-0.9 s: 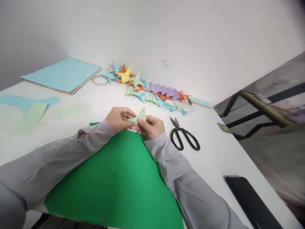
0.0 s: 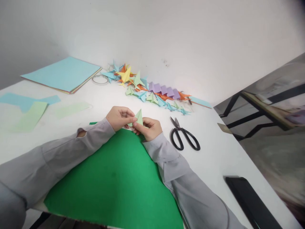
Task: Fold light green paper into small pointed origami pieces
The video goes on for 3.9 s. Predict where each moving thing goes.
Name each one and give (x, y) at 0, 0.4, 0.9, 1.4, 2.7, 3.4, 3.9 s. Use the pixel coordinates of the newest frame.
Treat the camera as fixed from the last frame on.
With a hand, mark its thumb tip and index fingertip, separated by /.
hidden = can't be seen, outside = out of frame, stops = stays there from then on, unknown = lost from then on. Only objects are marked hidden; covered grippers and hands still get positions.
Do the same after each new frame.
light green origami piece: (138, 120) (138, 120) (137, 121) (138, 120) (142, 124) (142, 126) (141, 119)
left hand: (139, 121)/(134, 118) (140, 120)/(135, 119) (141, 124)/(136, 118) (140, 115)/(138, 116) (139, 130)/(139, 121) (140, 131)/(138, 121) (140, 123)/(137, 117)
right hand: (132, 123)/(134, 126) (133, 125)/(134, 126) (131, 126)/(134, 128) (134, 124)/(136, 126) (135, 119)/(137, 128) (136, 119)/(139, 128) (141, 115)/(139, 122)

